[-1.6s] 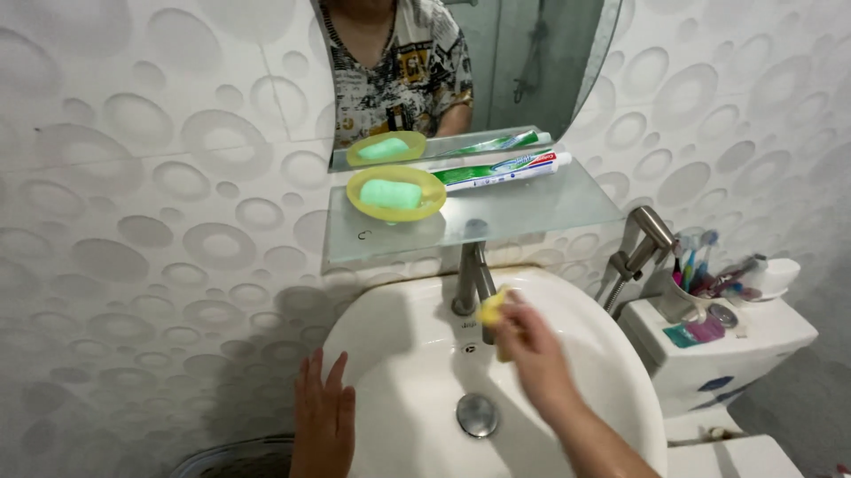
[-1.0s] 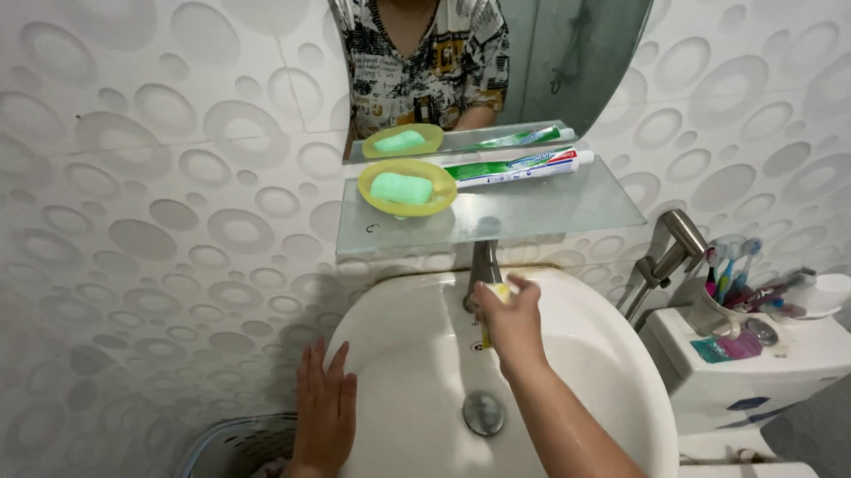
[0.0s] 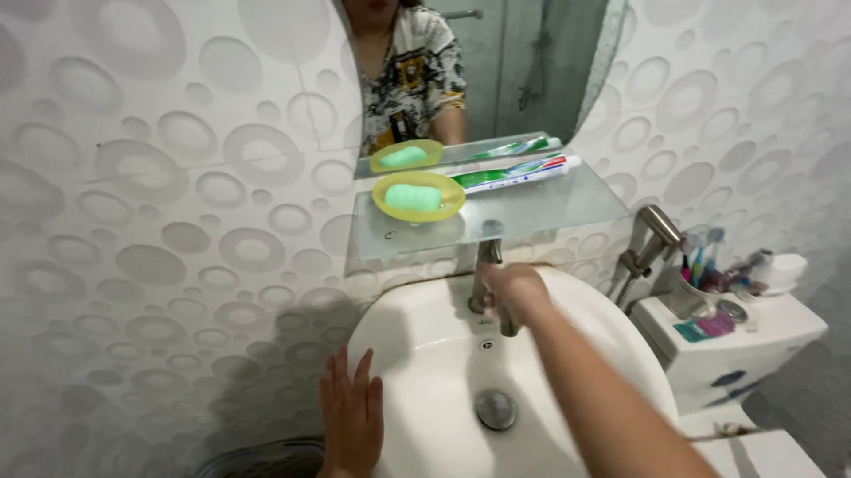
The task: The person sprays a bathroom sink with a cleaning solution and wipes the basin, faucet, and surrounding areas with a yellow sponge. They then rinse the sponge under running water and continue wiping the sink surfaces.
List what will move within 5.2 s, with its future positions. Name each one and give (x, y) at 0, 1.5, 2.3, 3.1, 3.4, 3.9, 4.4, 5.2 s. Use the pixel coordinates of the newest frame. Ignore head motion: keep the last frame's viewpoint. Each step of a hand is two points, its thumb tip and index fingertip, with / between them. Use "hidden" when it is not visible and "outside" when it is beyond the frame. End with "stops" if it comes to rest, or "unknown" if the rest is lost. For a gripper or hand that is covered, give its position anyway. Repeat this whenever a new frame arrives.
yellow sponge: hidden (504, 345) (538, 325) (500, 275) (483, 270) (491, 292) (505, 265) (538, 295)
left hand: (376, 381)/(369, 353) (371, 378)/(365, 352) (529, 294)/(512, 272) (528, 293)/(512, 271) (531, 295)/(513, 278) (530, 295)/(509, 267) (530, 300)/(510, 277) (532, 296)/(510, 284)
right hand: (477, 272)/(475, 286) (478, 317)/(474, 329) (541, 307)/(526, 305) (501, 277)/(499, 258) (488, 275)/(480, 275) (488, 285)/(476, 282) (506, 314)/(494, 300) (550, 300)/(540, 290)

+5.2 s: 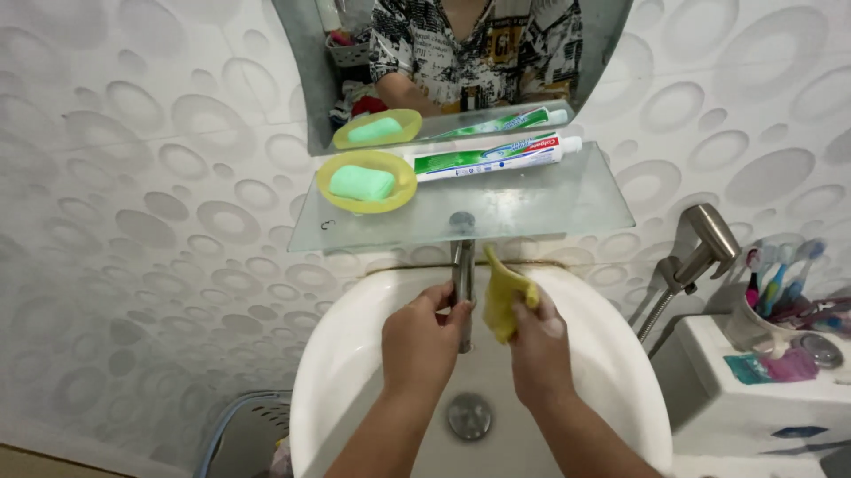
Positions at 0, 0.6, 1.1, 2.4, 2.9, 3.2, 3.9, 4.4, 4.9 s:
yellow sponge: (505, 297) (442, 293) (464, 279) (498, 320) (470, 241) (457, 222) (452, 244) (454, 272) (461, 247)
metal faucet lever: (464, 250) (464, 250) (464, 250) (464, 250) (464, 250) (464, 250) (468, 250) (471, 251) (491, 244)
left hand: (469, 303)/(451, 285) (442, 349)/(433, 338) (426, 355)/(421, 332) (444, 330)/(451, 303) (456, 356)/(461, 324) (458, 358)/(464, 321) (440, 367)/(460, 311) (374, 364)/(384, 322) (332, 363)/(343, 327)
right hand: (518, 305)/(510, 292) (449, 318)/(455, 294) (469, 293)/(473, 272) (498, 320)/(484, 322) (472, 252)/(467, 238) (476, 203)/(455, 211) (459, 256)/(461, 238) (434, 324)/(430, 289) (466, 285)/(465, 277)

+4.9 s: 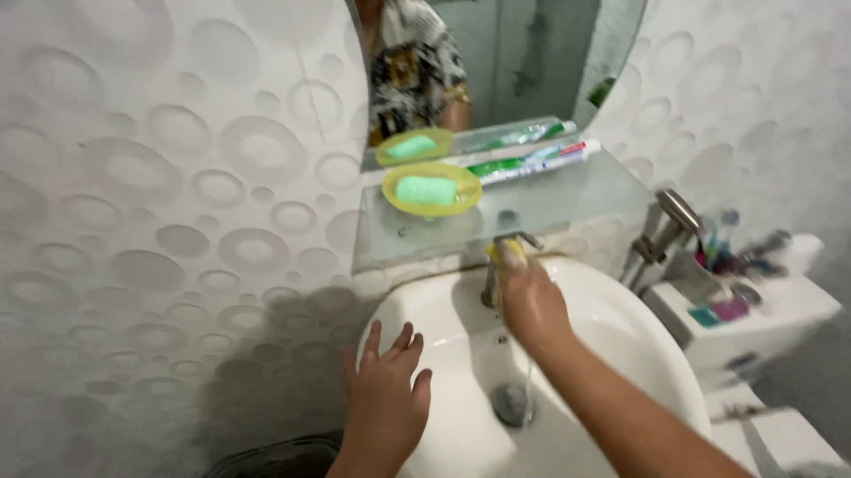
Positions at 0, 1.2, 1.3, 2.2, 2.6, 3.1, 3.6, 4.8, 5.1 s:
yellow sponge: (505, 252) (515, 367) (507, 370) (456, 380) (546, 409) (547, 374) (548, 377) (548, 370) (558, 374)
left hand: (425, 379)/(418, 343) (449, 392)/(457, 368) (470, 388)/(475, 368) (457, 376)/(449, 381) (537, 394)/(537, 392) (537, 365)/(542, 364) (532, 380)/(527, 361) (523, 411)/(513, 414) (516, 363)/(536, 372)
right hand: (517, 286)/(512, 279) (543, 366)/(517, 367) (527, 364)/(503, 367) (519, 344)/(492, 378) (538, 376)/(531, 370) (558, 347)/(524, 364) (557, 356)/(541, 364) (571, 355)/(557, 362) (583, 359)/(564, 358)

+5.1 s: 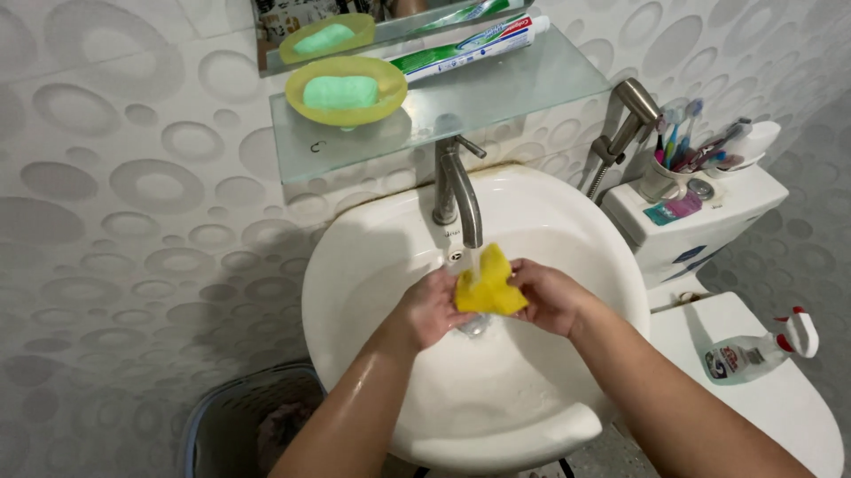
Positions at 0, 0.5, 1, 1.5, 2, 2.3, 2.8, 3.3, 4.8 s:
yellow sponge: (489, 285) (488, 283) (477, 302) (497, 297) (517, 293) (456, 309) (411, 326) (416, 291) (468, 282)
left hand: (450, 278)/(470, 285) (492, 292)/(490, 290) (445, 280)/(442, 270) (435, 275)/(441, 279) (484, 270)/(503, 276) (452, 305)/(446, 285) (397, 317)/(385, 311) (403, 302)/(390, 296) (460, 278)/(455, 266)
right hand: (511, 270)/(494, 270) (486, 268)/(470, 277) (464, 274)/(463, 281) (463, 235)/(456, 267) (519, 263)/(513, 273) (483, 267)/(454, 286) (450, 281)/(434, 285) (463, 254)/(465, 263) (481, 258)/(454, 262)

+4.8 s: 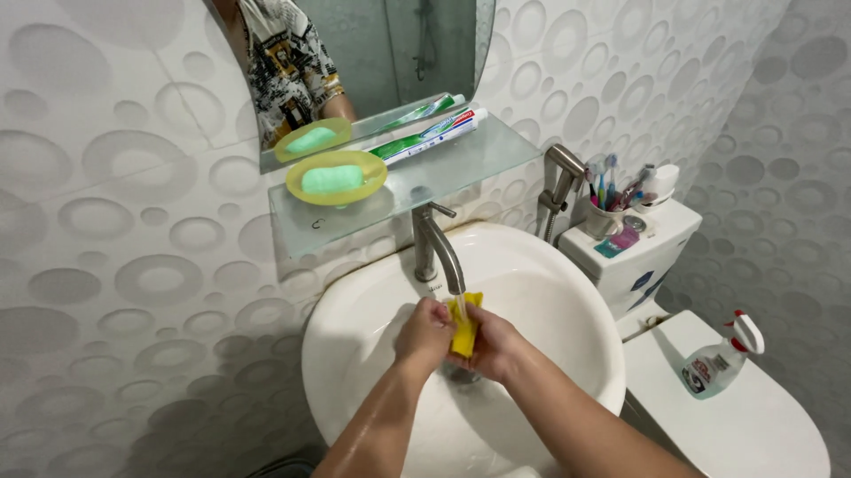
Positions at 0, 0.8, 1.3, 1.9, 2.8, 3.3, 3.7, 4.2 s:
yellow sponge: (464, 324) (461, 334) (458, 337) (421, 368) (429, 352) (435, 336) (403, 332) (396, 328)
left hand: (458, 321)/(450, 312) (433, 365)/(449, 359) (436, 375)/(440, 363) (420, 361)/(409, 350) (431, 347)/(420, 343) (432, 327)/(420, 329) (391, 331)/(387, 338) (387, 328)/(368, 333)
right hand: (470, 301)/(446, 310) (456, 302)/(454, 314) (466, 299)/(460, 317) (438, 317)/(429, 328) (439, 314)/(426, 320) (521, 291)/(508, 294) (529, 314)/(516, 315) (486, 321)/(471, 317)

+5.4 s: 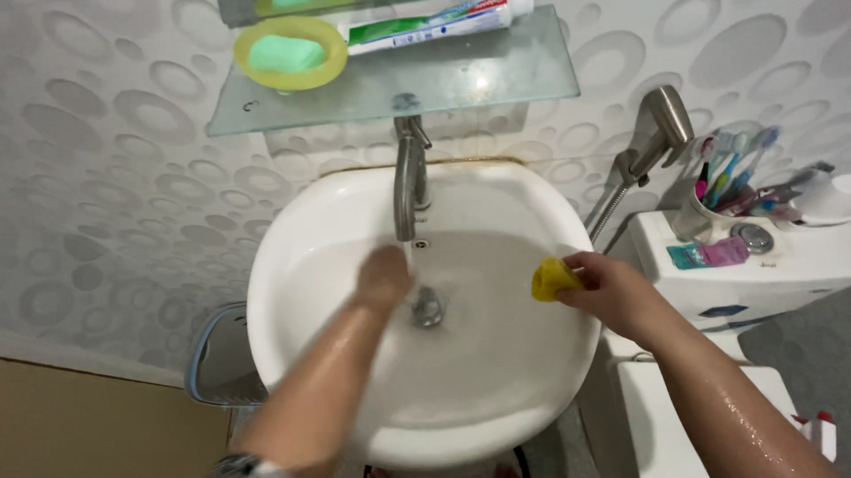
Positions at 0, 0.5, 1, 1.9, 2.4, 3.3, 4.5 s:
yellow sponge: (553, 279) (538, 294) (465, 198) (459, 202) stops
metal faucet lever: (419, 134) (419, 134) (419, 134) (419, 134) (419, 134) (435, 134) (481, 150)
left hand: (408, 270)/(405, 271) (457, 339)/(457, 323) (447, 296)/(442, 289) (388, 272)/(405, 274) (375, 241)/(390, 237) (444, 138)/(436, 100) (424, 199)/(432, 204)
right hand: (560, 295)/(561, 271) (544, 302)/(546, 272) (483, 221)/(492, 203) (430, 261)/(423, 258) (440, 260)/(434, 254) (459, 113)/(423, 98) (453, 254)/(447, 252)

